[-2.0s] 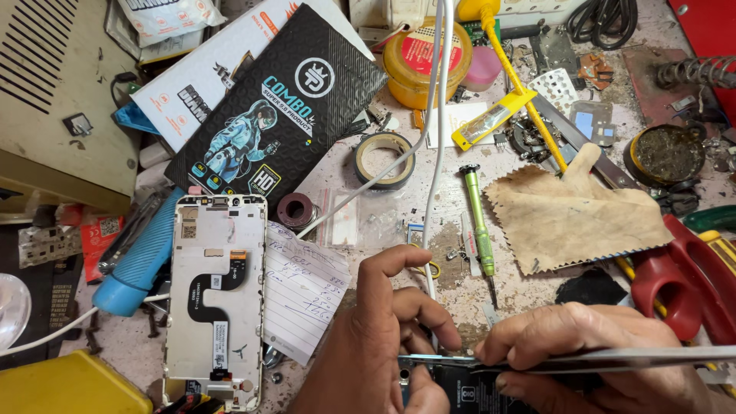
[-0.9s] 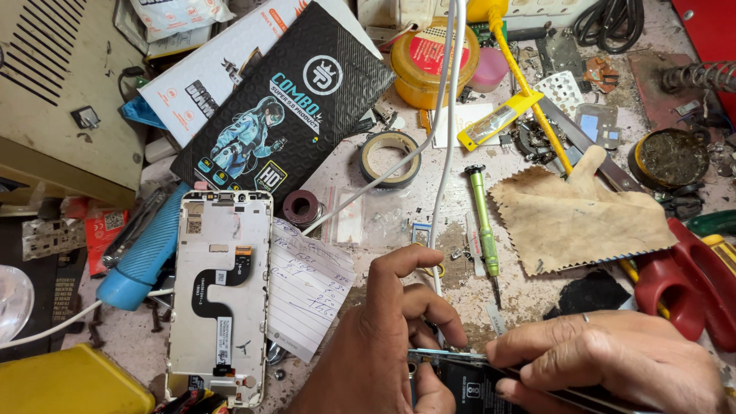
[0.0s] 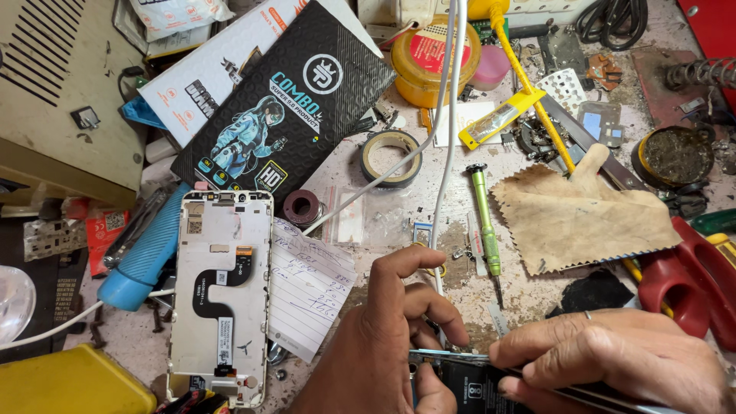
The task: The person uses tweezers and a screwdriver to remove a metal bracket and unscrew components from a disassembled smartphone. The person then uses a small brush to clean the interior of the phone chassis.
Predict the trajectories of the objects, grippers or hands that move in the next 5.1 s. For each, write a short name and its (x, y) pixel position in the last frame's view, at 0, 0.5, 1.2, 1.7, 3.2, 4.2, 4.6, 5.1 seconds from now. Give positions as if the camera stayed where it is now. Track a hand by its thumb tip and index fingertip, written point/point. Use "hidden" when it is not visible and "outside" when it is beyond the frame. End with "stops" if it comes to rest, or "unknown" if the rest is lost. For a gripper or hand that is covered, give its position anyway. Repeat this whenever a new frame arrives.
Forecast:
blue opened smartphone with black battery: (490, 393) (463, 382) outside outside outside outside outside outside
metal tweezers: (575, 393) (539, 389) outside outside outside outside outside outside
left hand: (418, 369)/(428, 261) (405, 367)/(429, 270) (399, 405)/(424, 335) outside/(431, 357) outside/(408, 323) outside/(399, 343) outside/(394, 337) outside/(382, 326)
right hand: (515, 396)/(529, 377) (481, 389)/(496, 367) outside/(509, 407) outside outside/(493, 390) outside outside outside/(461, 405)

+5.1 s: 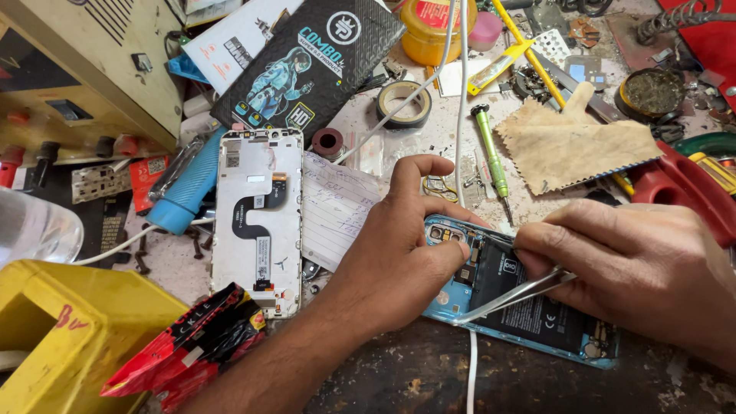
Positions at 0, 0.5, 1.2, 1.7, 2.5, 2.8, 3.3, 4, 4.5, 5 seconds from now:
blue opened smartphone with black battery: (514, 294) (509, 291) (520, 246) (519, 253) (506, 229) (507, 231) (505, 234) stops
metal tweezers: (535, 289) (533, 286) (661, 133) (637, 157) (615, 192) (612, 202) (618, 186) (612, 205) (591, 228) (606, 222)
left hand: (461, 253)/(440, 171) (455, 253)/(438, 175) (459, 220)/(443, 151) (465, 222)/(444, 151) (450, 207)/(434, 139) (449, 207)/(431, 143) (448, 209)/(432, 147) (448, 209)/(436, 151) (447, 218)/(427, 152) (448, 214)/(443, 171)
right hand: (533, 273)/(521, 234) (521, 258)/(518, 235) (678, 101)/(582, 147) (570, 202)/(556, 184) (538, 206)/(551, 183) (534, 212)/(549, 189) (538, 201)/(550, 185) (535, 210)/(550, 194) (530, 217)/(547, 199) (528, 217)/(551, 197)

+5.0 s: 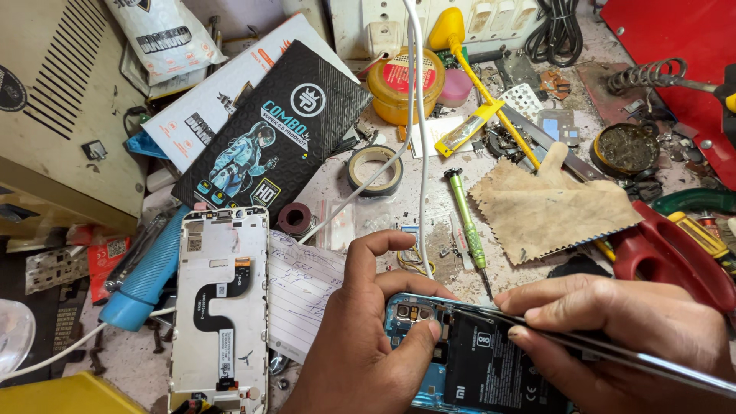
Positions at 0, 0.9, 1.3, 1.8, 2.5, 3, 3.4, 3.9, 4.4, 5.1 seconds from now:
blue opened smartphone with black battery: (491, 359) (494, 360) (496, 366) (495, 365) (492, 365) (490, 366) (490, 366) (487, 376) (488, 383) (491, 393)
metal tweezers: (604, 351) (599, 354) (578, 373) (578, 372) (599, 365) (595, 362) (592, 347) (584, 354) (593, 348) (599, 363)
left hand: (429, 327)/(423, 272) (432, 328)/(413, 247) (434, 334)/(415, 249) (433, 332)/(414, 248) (429, 334)/(407, 248) (427, 336)/(408, 249) (431, 334)/(409, 249) (432, 341)/(409, 255) (430, 346)/(404, 254) (431, 352)/(406, 255)
right hand: (518, 330)/(541, 315) (510, 332)/(531, 317) (509, 343)/(528, 335) (511, 344)/(524, 333) (511, 347)/(524, 333) (512, 346)/(521, 329) (517, 338)/(532, 317) (497, 345)/(510, 318) (500, 344)/(512, 313) (491, 357)/(499, 324)

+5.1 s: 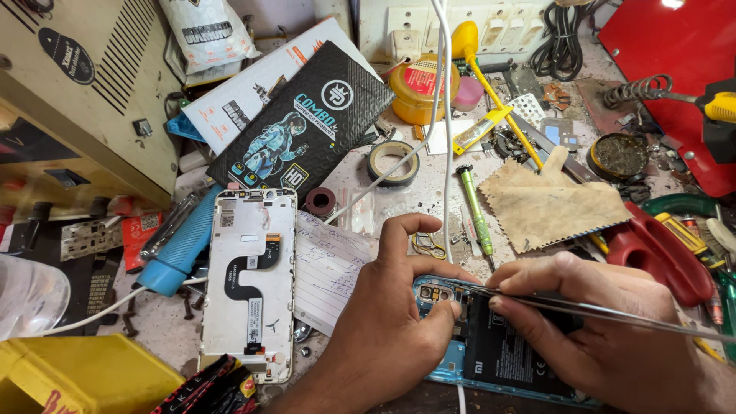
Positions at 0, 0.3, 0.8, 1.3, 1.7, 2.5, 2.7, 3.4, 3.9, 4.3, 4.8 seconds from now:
metal tweezers: (598, 313) (601, 331) (604, 318) (646, 250) (631, 274) (609, 319) (611, 317) (528, 282) (512, 290) (508, 292) (516, 286)
left hand: (454, 307)/(432, 226) (452, 308)/(432, 226) (453, 303)/(436, 227) (457, 305)/(440, 236) (457, 304)/(434, 232) (467, 282)/(442, 240) (466, 286)/(429, 231) (467, 288)/(435, 230) (456, 307)/(435, 232) (461, 302)/(438, 228) (452, 307)/(434, 239)
right hand: (505, 313)/(513, 284) (507, 317)/(517, 290) (519, 311)/(530, 284) (566, 272)/(568, 253) (538, 300)/(542, 283) (524, 317)/(534, 293) (521, 318)/(529, 292) (518, 309)/(508, 295) (519, 308)/(502, 278) (518, 306)/(500, 280) (519, 306)/(509, 284)

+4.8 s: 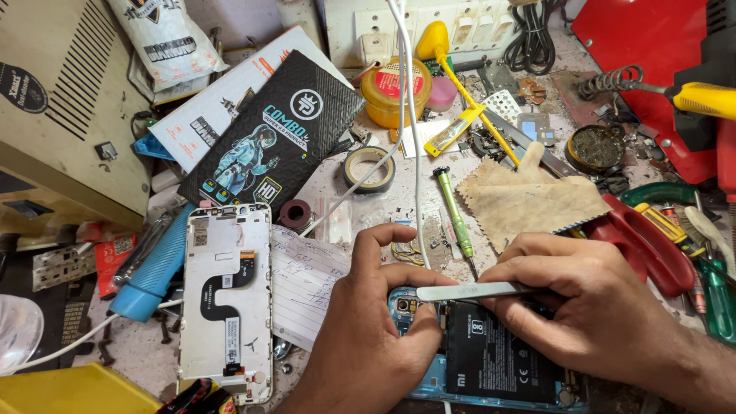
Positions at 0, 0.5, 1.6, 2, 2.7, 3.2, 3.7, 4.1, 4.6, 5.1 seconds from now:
blue opened smartphone with black battery: (488, 348) (488, 347) (483, 351) (481, 354) (484, 357) (486, 360) (488, 361) (489, 363) (490, 363) (498, 363)
metal tweezers: (495, 290) (495, 290) (508, 297) (508, 301) (496, 310) (492, 317) (496, 319) (509, 305) (504, 308) (506, 301)
left hand: (431, 316)/(410, 247) (438, 316)/(422, 262) (461, 315)/(449, 299) (465, 313)/(431, 261) (462, 318)/(437, 268) (468, 332)/(429, 247) (469, 335)/(428, 249) (460, 333)/(425, 248) (442, 331)/(425, 246) (475, 351)/(425, 242)
right hand: (499, 310)/(488, 288) (498, 308)/(487, 287) (511, 316)/(493, 295) (507, 319)/(491, 297) (507, 318)/(489, 296) (504, 325)/(488, 302) (510, 326)/(489, 307) (517, 334)/(493, 306) (505, 331)/(497, 314) (510, 329)/(504, 319)

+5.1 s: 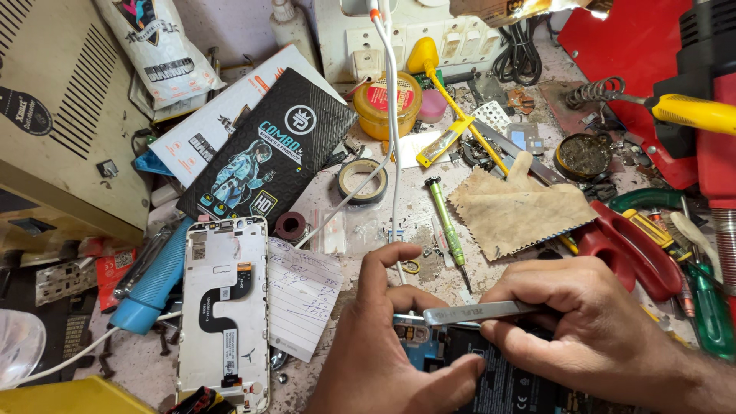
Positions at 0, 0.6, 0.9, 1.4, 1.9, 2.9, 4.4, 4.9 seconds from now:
metal tweezers: (497, 309) (499, 316) (569, 248) (591, 233) (598, 268) (598, 276) (589, 258) (589, 301)
left hand: (466, 359)/(417, 252) (447, 340)/(419, 266) (446, 337)/(426, 274) (448, 334)/(403, 254) (449, 336)/(404, 252) (449, 335)/(408, 253) (447, 341)/(464, 314) (443, 337)/(447, 316)
right hand: (501, 336)/(496, 327) (515, 340)/(494, 318) (557, 281)/(530, 268) (521, 316)/(526, 263) (513, 322)/(536, 277) (511, 322)/(538, 284) (507, 321)/(526, 276) (510, 335)/(528, 281)

